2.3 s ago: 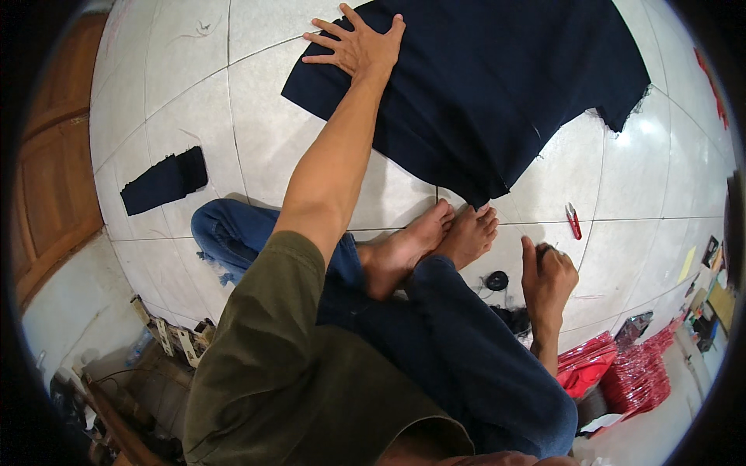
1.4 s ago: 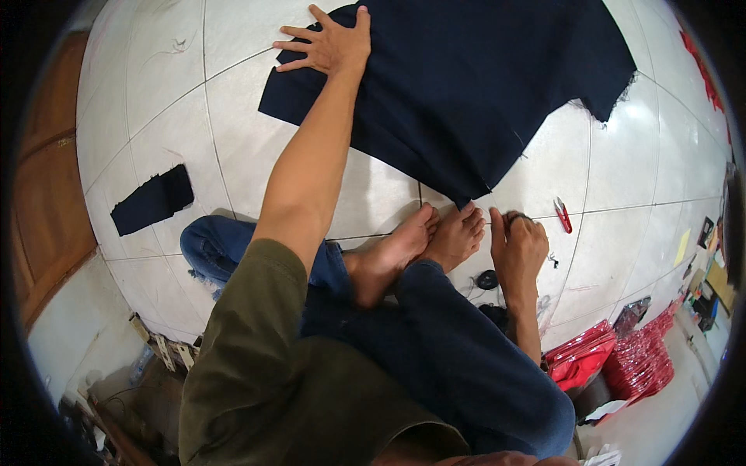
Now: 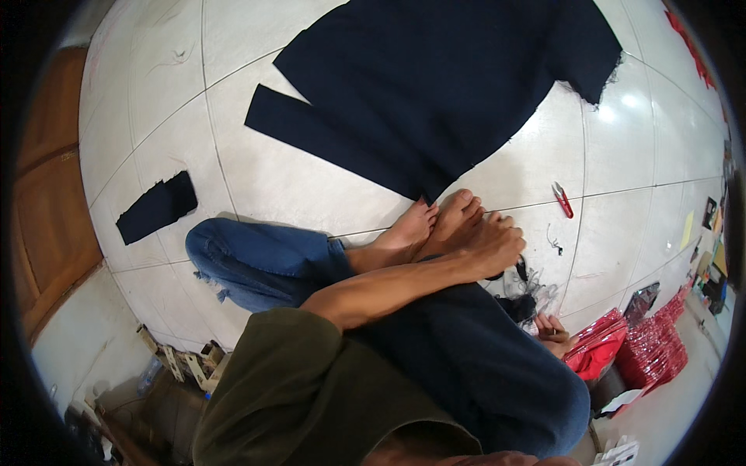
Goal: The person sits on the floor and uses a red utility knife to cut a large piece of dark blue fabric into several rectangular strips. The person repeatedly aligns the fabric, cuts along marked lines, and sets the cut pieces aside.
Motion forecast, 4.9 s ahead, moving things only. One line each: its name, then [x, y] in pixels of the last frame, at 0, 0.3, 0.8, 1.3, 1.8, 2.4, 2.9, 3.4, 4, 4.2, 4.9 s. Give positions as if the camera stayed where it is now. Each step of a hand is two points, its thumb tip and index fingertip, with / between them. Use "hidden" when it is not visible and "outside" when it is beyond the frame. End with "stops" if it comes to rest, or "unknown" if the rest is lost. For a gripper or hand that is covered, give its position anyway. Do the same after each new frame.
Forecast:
large dark blue fabric piece: [449, 72] [449, 72] [446, 61] [450, 56] [454, 79] [453, 85] [449, 87] [447, 96] [439, 101] stops
dark blue fabric strip: [332, 140] [332, 140] [335, 135] [329, 158] stops
left hand: [517, 260]/[510, 254] [494, 271]/[501, 261] [371, 171]/[345, 139] [359, 183]/[332, 150] [404, 169]/[404, 147] [465, 139]/[483, 118] [467, 126]/[480, 118] [486, 162]/[498, 160] [492, 131]/[486, 122] [496, 135]/[491, 125] [496, 136]/[493, 126]
right hand: [572, 328]/[560, 317] [579, 307]/[584, 316] [445, 158]/[431, 127] [489, 125]/[489, 103] [564, 203]/[574, 188] [465, 153]/[468, 187] [475, 167]/[481, 186] [532, 192]/[534, 188] [476, 184]/[485, 189] [481, 173]/[489, 175] [499, 153]/[492, 157]

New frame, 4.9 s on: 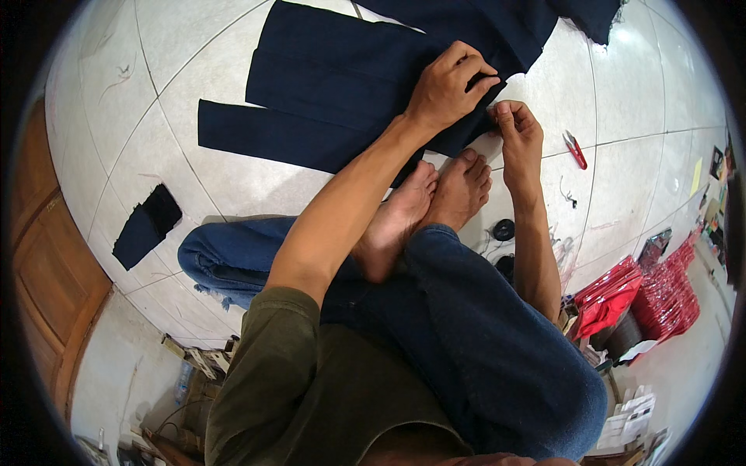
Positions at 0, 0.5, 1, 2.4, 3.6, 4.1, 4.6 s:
left hand: [495, 84]/[490, 73] [496, 85]/[491, 73] [471, 124]/[477, 103] [317, 34]/[283, 12] [323, 37]/[282, 18] [291, 24]/[251, 15] [496, 144]/[510, 127]
right hand: [501, 103]/[492, 107] [503, 106]/[492, 105] [494, 124]/[497, 121] [569, 177]/[569, 194] [543, 188]/[553, 210] [591, 272]/[595, 278] [568, 236]/[576, 223]

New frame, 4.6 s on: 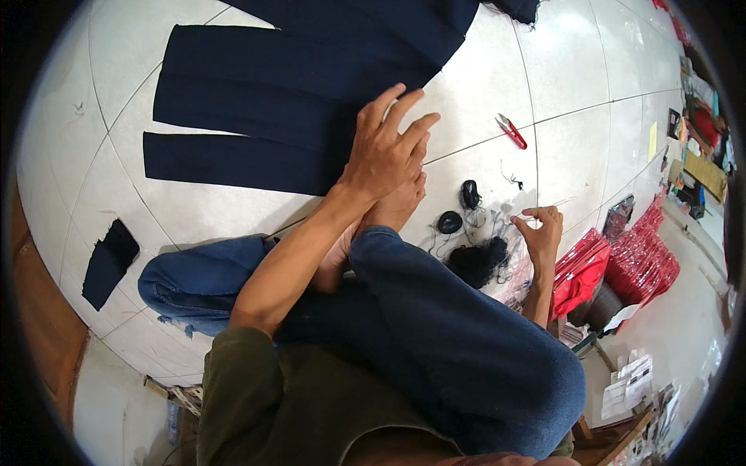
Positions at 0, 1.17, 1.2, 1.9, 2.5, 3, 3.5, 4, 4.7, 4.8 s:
large dark blue fabric piece: [338, 52] [338, 52] [338, 52] [319, 54] [307, 57] [316, 54] [318, 57] [312, 60] stops
red thread snips: [512, 132] [512, 132] [512, 132] [512, 132] [516, 131] [519, 131] [396, 126] [385, 126] [406, 115] [437, 119]
left hand: [424, 137]/[435, 119] [244, 141]/[246, 125] [245, 141]/[247, 125] [276, 167]/[214, 128] [362, 159]/[367, 142] [359, 152]/[363, 140] [358, 113]/[348, 101] [363, 122]/[360, 107] [366, 123]/[364, 111] [368, 131]/[367, 117]
right hand: [521, 219]/[528, 205] [553, 195]/[563, 180] [552, 195]/[563, 182] [366, 116]/[364, 105] [487, 126]/[490, 115] [511, 129]/[516, 118] [385, 123]/[394, 108] [369, 123]/[383, 112] [399, 119]/[410, 109] [428, 114]/[438, 107]

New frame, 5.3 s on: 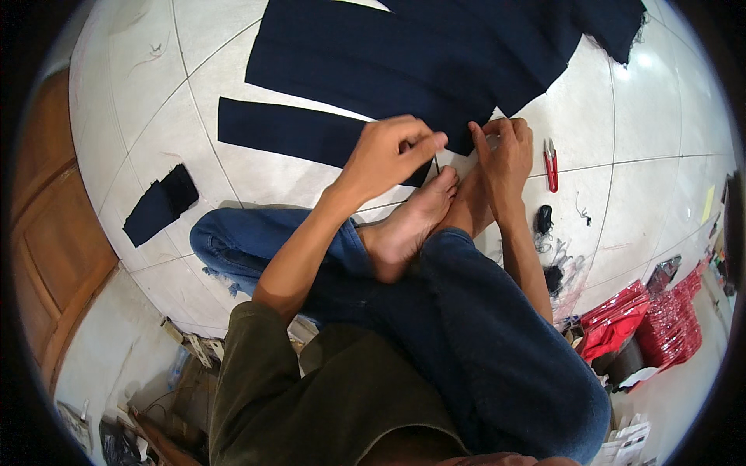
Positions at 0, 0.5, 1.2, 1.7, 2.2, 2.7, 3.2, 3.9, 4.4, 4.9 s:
dark blue fabric strip: [361, 89] [357, 93] [352, 96] [300, 143] [282, 145] [282, 145] hidden hidden hidden hidden
dark blue fabric strip: hidden hidden hidden [364, 37] [364, 37] [373, 46] [334, 134] [327, 129] [330, 121] [216, 146]
left hand: [439, 143]/[436, 144] [449, 121]/[452, 110] [261, 46]/[281, 37] [225, 122]/[226, 128] [212, 121]/[200, 124] [445, 113]/[459, 110] [222, 124]/[223, 122] [230, 138]/[230, 141] [241, 114]/[212, 115] [147, 194]/[147, 191]
right hand: [474, 125]/[492, 124] [473, 139]/[496, 128] [498, 143]/[521, 116] [442, 168]/[439, 158] [481, 107]/[497, 87] [481, 103]/[490, 95] [447, 170]/[451, 160] [441, 155]/[447, 142] [420, 155]/[431, 128] [287, 141]/[303, 127]

